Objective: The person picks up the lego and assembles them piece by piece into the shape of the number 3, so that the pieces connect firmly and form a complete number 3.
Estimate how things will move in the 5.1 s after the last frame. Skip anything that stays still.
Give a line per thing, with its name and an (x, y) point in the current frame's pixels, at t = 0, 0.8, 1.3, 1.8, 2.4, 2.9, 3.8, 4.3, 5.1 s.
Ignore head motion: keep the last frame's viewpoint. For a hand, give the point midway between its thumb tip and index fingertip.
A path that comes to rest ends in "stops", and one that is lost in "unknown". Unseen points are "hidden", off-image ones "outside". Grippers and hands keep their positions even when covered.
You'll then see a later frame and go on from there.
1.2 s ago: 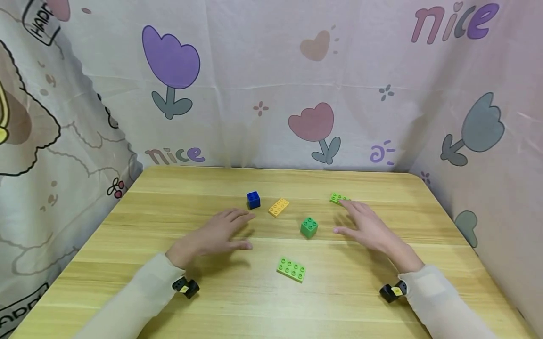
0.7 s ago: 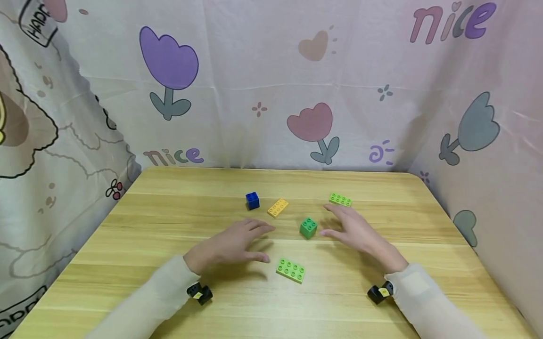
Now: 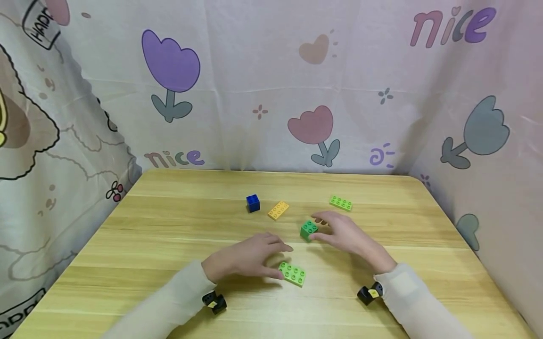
light green flat lego plate: (292, 274) (292, 274) (292, 273) (292, 269) (289, 257) (288, 254) stops
green square lego brick: (309, 231) (308, 230) (308, 230) (308, 231) (309, 230) (309, 230) (309, 230) (305, 234) (299, 244)
left hand: (284, 267) (288, 278) (288, 278) (288, 274) (284, 259) (281, 257) stops
right hand: (306, 227) (301, 230) (300, 230) (300, 230) (301, 228) (301, 228) (301, 229) (298, 235) (292, 246)

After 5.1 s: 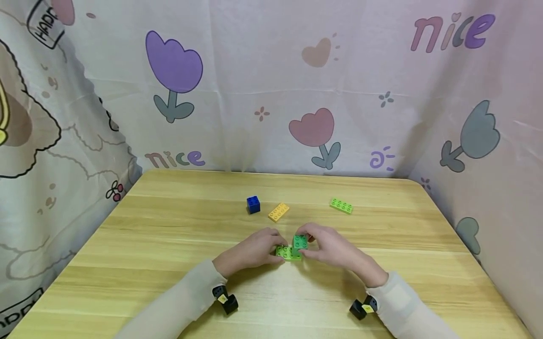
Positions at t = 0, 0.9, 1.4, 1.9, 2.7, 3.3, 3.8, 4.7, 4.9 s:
left hand: (281, 257) (281, 257) (281, 257) (281, 257) (281, 257) (281, 257) (279, 241) (278, 215) (278, 214)

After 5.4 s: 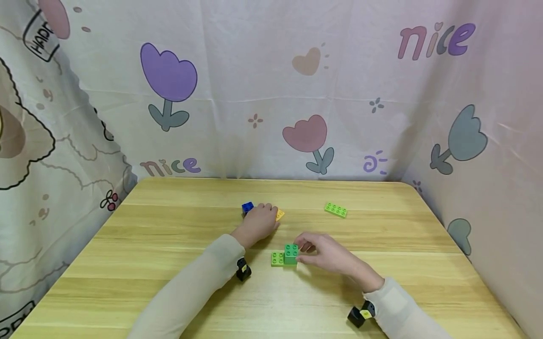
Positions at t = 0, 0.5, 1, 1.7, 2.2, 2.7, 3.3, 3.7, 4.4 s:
yellow flat lego plate: (279, 216) (278, 218) (276, 219) (277, 219) (279, 228) (282, 241) (285, 246) stops
left hand: (272, 219) (271, 220) (269, 221) (271, 221) (276, 232) (280, 244) (284, 250) stops

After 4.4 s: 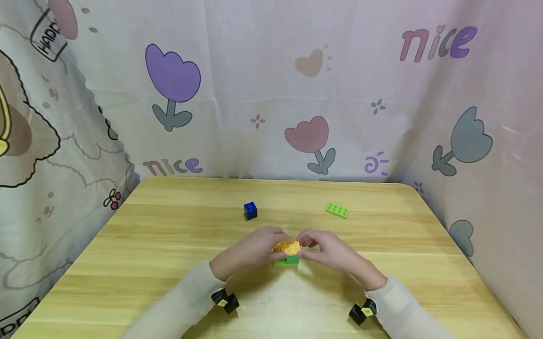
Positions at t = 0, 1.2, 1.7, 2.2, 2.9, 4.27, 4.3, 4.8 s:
left hand: (286, 252) (285, 254) (284, 253) (285, 251) (264, 221) (245, 209) stops

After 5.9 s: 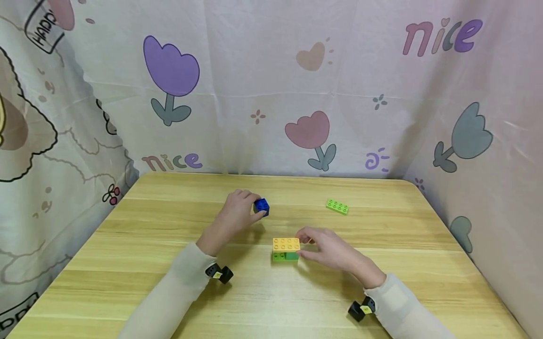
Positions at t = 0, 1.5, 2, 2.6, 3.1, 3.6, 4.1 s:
blue square lego brick: (261, 207) (289, 233) (291, 235) stops
left hand: (257, 208) (285, 234) (288, 238) stops

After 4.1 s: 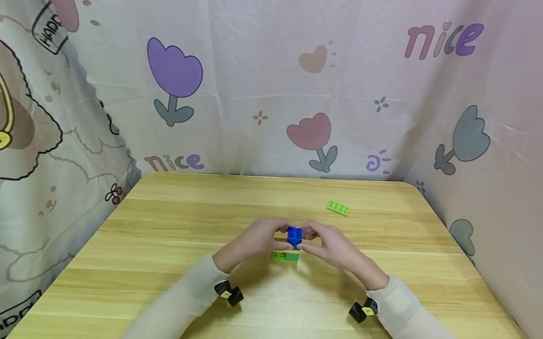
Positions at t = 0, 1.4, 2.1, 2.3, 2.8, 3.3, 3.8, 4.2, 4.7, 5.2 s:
right hand: (293, 241) (291, 240) (290, 241) (290, 241) (290, 240) (290, 241) (297, 236) (306, 226) (321, 218) (329, 210)

